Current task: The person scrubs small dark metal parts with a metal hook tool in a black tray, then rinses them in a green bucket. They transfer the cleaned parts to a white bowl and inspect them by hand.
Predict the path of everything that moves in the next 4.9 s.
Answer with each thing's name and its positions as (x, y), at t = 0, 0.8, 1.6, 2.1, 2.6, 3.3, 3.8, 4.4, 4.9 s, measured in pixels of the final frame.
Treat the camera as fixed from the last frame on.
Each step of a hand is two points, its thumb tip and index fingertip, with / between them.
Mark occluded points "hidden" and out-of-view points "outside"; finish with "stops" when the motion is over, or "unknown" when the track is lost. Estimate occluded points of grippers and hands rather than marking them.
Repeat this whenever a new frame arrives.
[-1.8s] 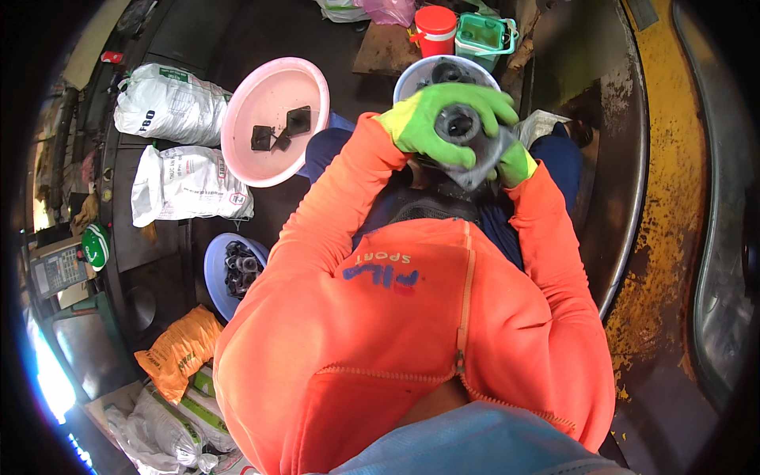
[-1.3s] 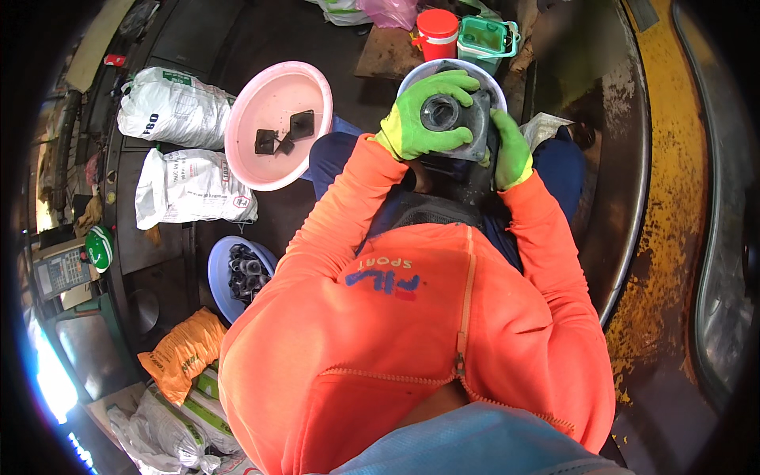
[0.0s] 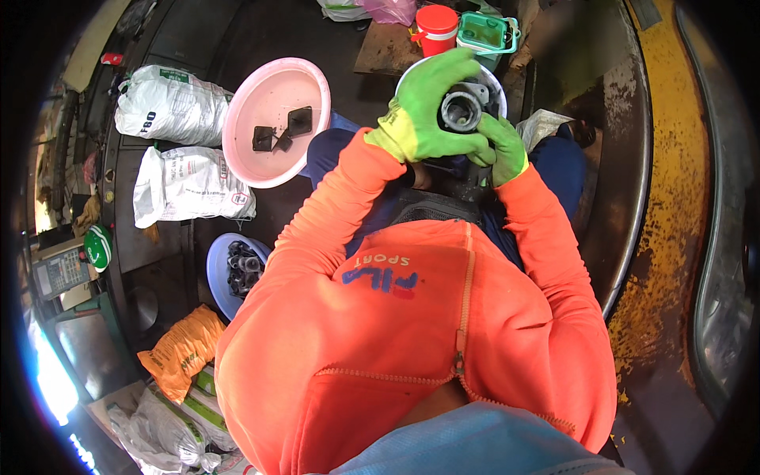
black plastic horn with square flange: (464, 109) (422, 128) (416, 101) (426, 116) hidden hidden hidden hidden hidden
black plastic horn with square flange: hidden hidden hidden hidden hidden hidden (457, 83) (500, 117) (492, 141)
thin metal scraping tool: hidden (459, 125) (451, 129) (460, 150) (515, 123) (521, 109) (496, 131) hidden hidden
left hand: (472, 137)/(462, 66) (412, 103)/(440, 96) (417, 112)/(419, 60) (435, 131)/(441, 105) (264, 177)/(252, 176) (332, 98)/(334, 86) (464, 97)/(448, 70) (506, 127)/(496, 88) (494, 161)/(506, 134)
right hand: (488, 114)/(467, 110) (468, 133)/(460, 115) (455, 134)/(446, 119) (463, 136)/(441, 146) (521, 110)/(503, 103) (532, 113)/(518, 103) (507, 116)/(496, 103) (494, 121)/(496, 93) (482, 153)/(475, 120)

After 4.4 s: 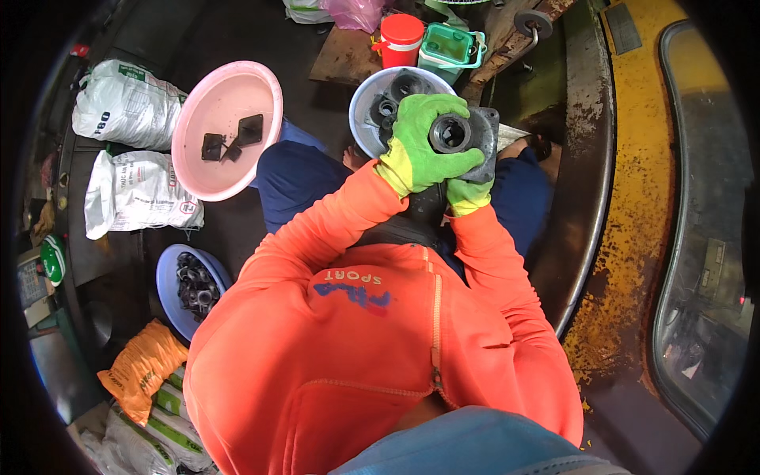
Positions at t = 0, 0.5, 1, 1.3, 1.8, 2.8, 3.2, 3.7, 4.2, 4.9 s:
black plastic horn with square flange: (461, 139) (450, 165) (462, 137) (450, 148) (442, 185) (384, 145) (377, 158) (376, 137) (385, 126) (379, 165)
thin metal scraping tool: hidden hidden hidden hidden hidden (450, 132) (413, 148) (411, 147) (407, 153) (442, 226)
left hand: (467, 151)/(461, 111) (453, 188)/(467, 160) (450, 161)/(462, 96) (466, 168)/(461, 130) (427, 224)/(455, 198) (361, 105)/(415, 114) (368, 108)/(413, 137) (366, 108)/(399, 97) (387, 144)/(383, 79) (376, 181)/(397, 168)
right hand: (453, 142)/(458, 113) (439, 176)/(434, 141) (429, 147)/(446, 112) (426, 146)/(441, 113) (425, 200)/(420, 160) (431, 134)/(438, 113) (421, 158)/(410, 138) (417, 158)/(411, 139) (413, 157)/(400, 145) (442, 148)/(419, 155)

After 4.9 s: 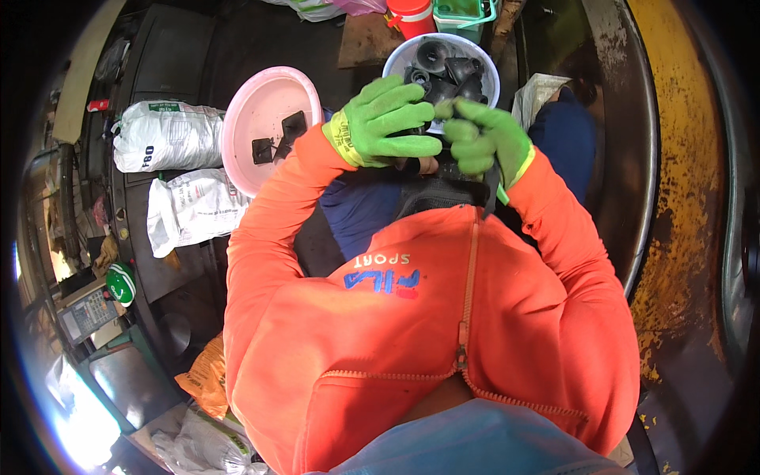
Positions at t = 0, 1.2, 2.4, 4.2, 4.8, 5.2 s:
black plastic horn with square flange: hidden hidden (442, 91) (469, 124) (457, 150) (477, 113)
thin metal scraping tool: (487, 178) (512, 94) hidden hidden hidden hidden
left hand: (413, 146)/(426, 126) (213, 251)/(217, 241) (458, 92)/(436, 64) (479, 142)/(479, 109) (446, 180)/(489, 146) (491, 128)/(476, 90)
right hand: (468, 99)/(447, 110) (515, 76)/(495, 74) (455, 111)/(452, 87) (451, 145)/(439, 109) (442, 156)/(439, 121) (456, 114)/(458, 89)

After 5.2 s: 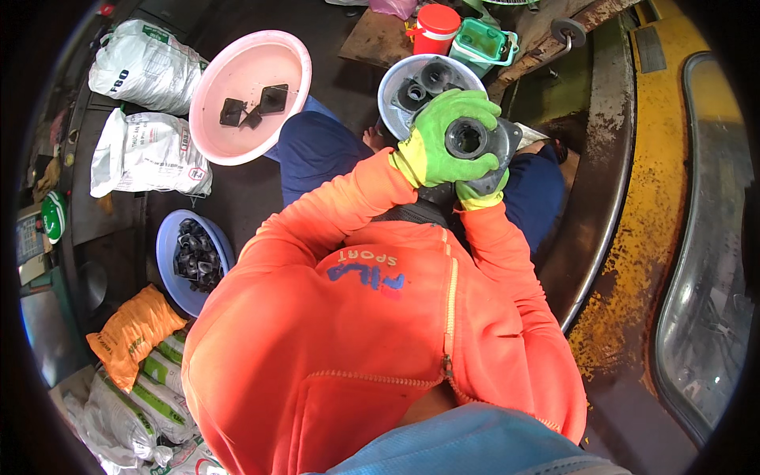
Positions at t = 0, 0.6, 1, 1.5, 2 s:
black plastic horn with square flange: (477, 146) (455, 181) (398, 74) (443, 94) (399, 127)
thin metal scraping tool: hidden hidden (494, 170) outside outside
left hand: (487, 164)/(489, 127) (449, 207)/(476, 185) (446, 95)/(439, 70) (462, 120)/(468, 95) (413, 125)/(422, 117)
right hand: (455, 140)/(464, 118) (433, 192)/(425, 168) (508, 146)/(485, 138) (631, 424)/(636, 424) outside

